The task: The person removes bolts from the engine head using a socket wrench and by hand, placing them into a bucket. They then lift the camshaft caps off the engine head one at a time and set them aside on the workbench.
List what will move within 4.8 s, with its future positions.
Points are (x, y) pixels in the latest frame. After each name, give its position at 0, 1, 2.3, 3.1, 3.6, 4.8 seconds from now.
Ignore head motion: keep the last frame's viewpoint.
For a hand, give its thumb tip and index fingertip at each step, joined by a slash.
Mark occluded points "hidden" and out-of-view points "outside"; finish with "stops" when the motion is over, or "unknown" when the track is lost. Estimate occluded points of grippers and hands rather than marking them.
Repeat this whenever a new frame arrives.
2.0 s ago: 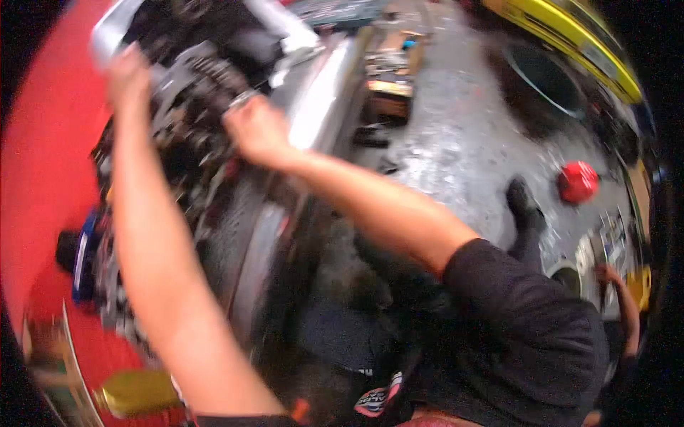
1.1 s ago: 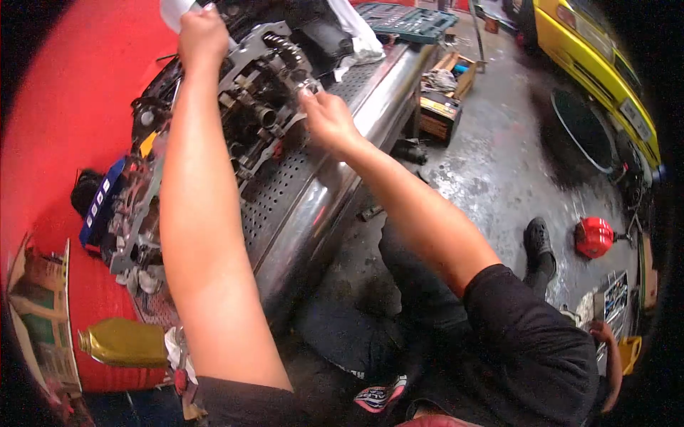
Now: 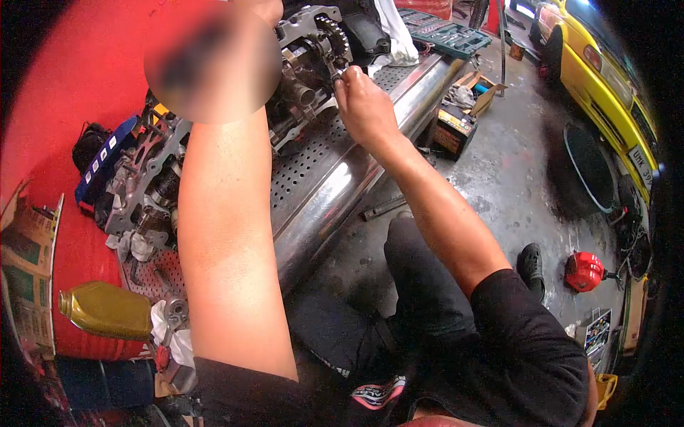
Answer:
left hand: outside outside outside outside outside (210, 247)/(203, 244)
right hand: (338, 82)/(349, 80) (339, 81)/(349, 81) (341, 74)/(344, 92) (337, 79)/(348, 84) (352, 91)/(357, 108) (172, 158)/(152, 102)

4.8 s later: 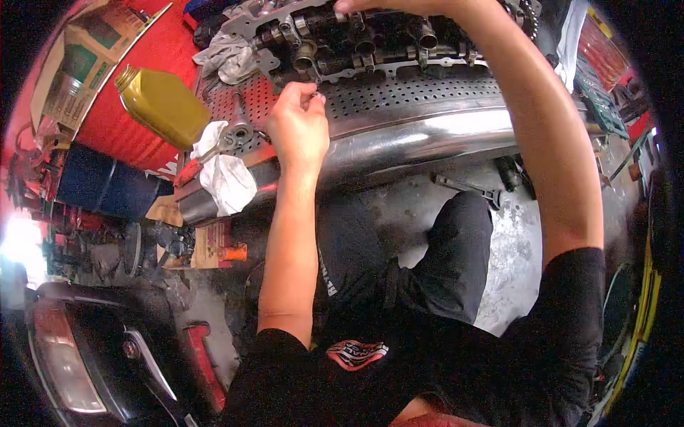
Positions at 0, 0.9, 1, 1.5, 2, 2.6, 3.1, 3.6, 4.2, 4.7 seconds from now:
engine cylinder head: (379, 41) (379, 41) (379, 41) (379, 41) (379, 41) (379, 41) (373, 22) (381, 29) (377, 33) (384, 37)
left hand: (318, 96)/(312, 90) (312, 73)/(303, 83) (310, 75)/(301, 84) (314, 73)/(307, 85) (314, 70)/(305, 79) (318, 54)/(298, 54) (286, 64)/(244, 60) (308, 72)/(271, 49) (291, 70)/(278, 53) (292, 83)/(280, 68)
right hand: (348, 1)/outside (319, 18)/outside (300, 25)/outside (317, 28)/(277, 9) (337, 28)/(312, 8) (329, 12)/outside (326, 11)/outside (320, 14)/(290, 4) (318, 18)/(293, 1) (333, 22)/(277, 9)

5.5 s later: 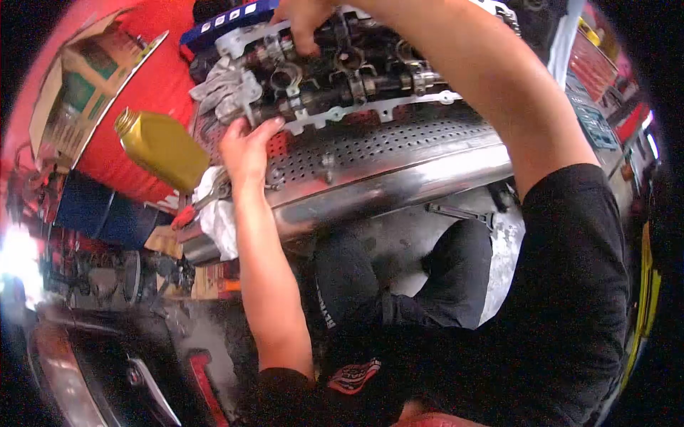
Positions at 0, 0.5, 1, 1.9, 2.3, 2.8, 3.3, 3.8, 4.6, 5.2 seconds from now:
engine cylinder head: (369, 64) (355, 70) (359, 66) (365, 60) (379, 63) (380, 55) (382, 56) (377, 53) (371, 52) (363, 58)
small metal bolt: (328, 167) (328, 167) (328, 167) (270, 109) (287, 83) (290, 78) (285, 81) (290, 75) (283, 79) hidden
right hand: (313, 50)/(279, 35) (311, 47)/(305, 46) unknown

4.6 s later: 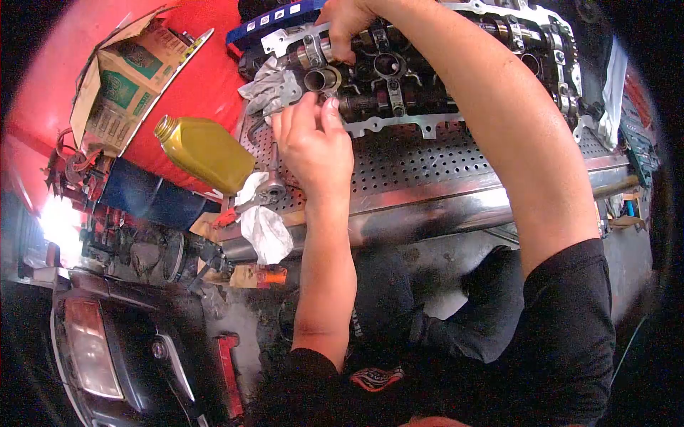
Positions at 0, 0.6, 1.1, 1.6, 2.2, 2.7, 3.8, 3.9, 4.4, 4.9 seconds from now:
left hand: (332, 98)/(320, 105) (332, 96)/(324, 101) (307, 137)/(288, 124) (307, 201)/(298, 203) (295, 206)/(293, 203) (322, 126)/(318, 122) (337, 128)/(324, 127) (331, 131)/(319, 129) (342, 126)/(327, 124) (338, 128)/(324, 128)

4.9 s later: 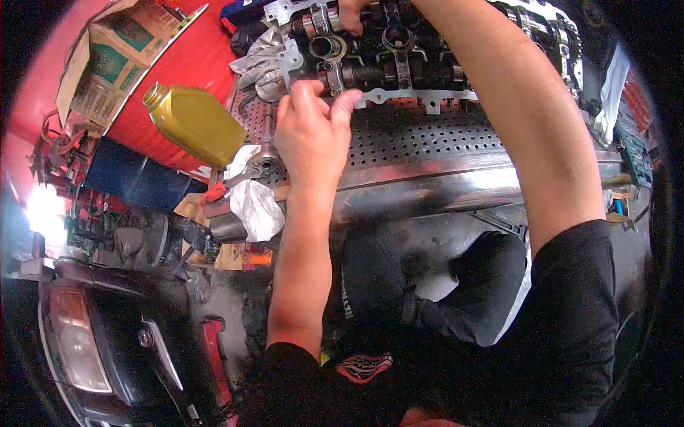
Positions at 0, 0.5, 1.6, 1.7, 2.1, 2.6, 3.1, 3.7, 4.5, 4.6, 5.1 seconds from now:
engine cylinder head: (425, 48) (422, 50) (389, 70) (392, 69) (385, 67) (405, 52) (417, 48) (439, 38) stops
socket with extension bar: (268, 125) hidden (249, 100) (244, 91) (270, 101) (286, 102) (308, 78) (282, 71) (282, 101) (266, 93) (285, 79)
left hand: (342, 96)/(327, 96) (335, 64)/(322, 75) (261, 115)/(250, 122) (257, 105)/(255, 117) (253, 121)/(251, 131) (267, 121)/(256, 129) (290, 87)/(270, 93) (287, 80)/(262, 63) (289, 101)/(274, 68) (292, 96)/(256, 72) (276, 93)/(269, 73)
right hand: (358, 34)/(343, 23) (358, 34)/(345, 25) (352, 35)/(341, 37) (354, 36)/(343, 38) (350, 35)/(343, 34) (358, 39)/(349, 31) (361, 25)/outside (310, 90)/(295, 62) (292, 112)/(269, 81) (297, 106)/(278, 82) (289, 98)/(287, 74)

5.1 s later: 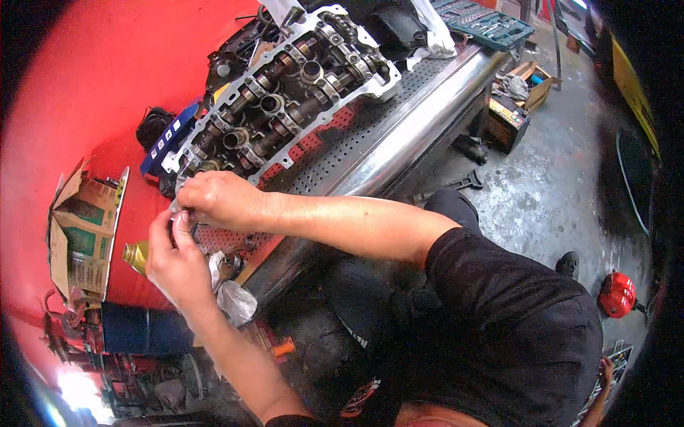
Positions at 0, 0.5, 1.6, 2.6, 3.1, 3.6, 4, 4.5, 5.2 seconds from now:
socket with extension bar: (180, 213) (192, 223) (179, 225) hidden hidden hidden hidden hidden (209, 266)
left hand: (180, 222)/(173, 214) (185, 226)/(184, 210) (170, 213)/(149, 213) (159, 195)/(182, 201) (157, 186)/(184, 198) (173, 257)/(196, 261) (186, 283)/(206, 281) (186, 271)/(207, 268) (172, 306)/(196, 308)
right hand: (193, 219)/(185, 208) (199, 216)/(180, 209) (198, 218)/(188, 206) (209, 203)/(197, 193) (214, 205)/(199, 192) (222, 239)/(202, 220) (230, 256)/(212, 237) (226, 242)/(210, 222) (233, 202)/(236, 193)

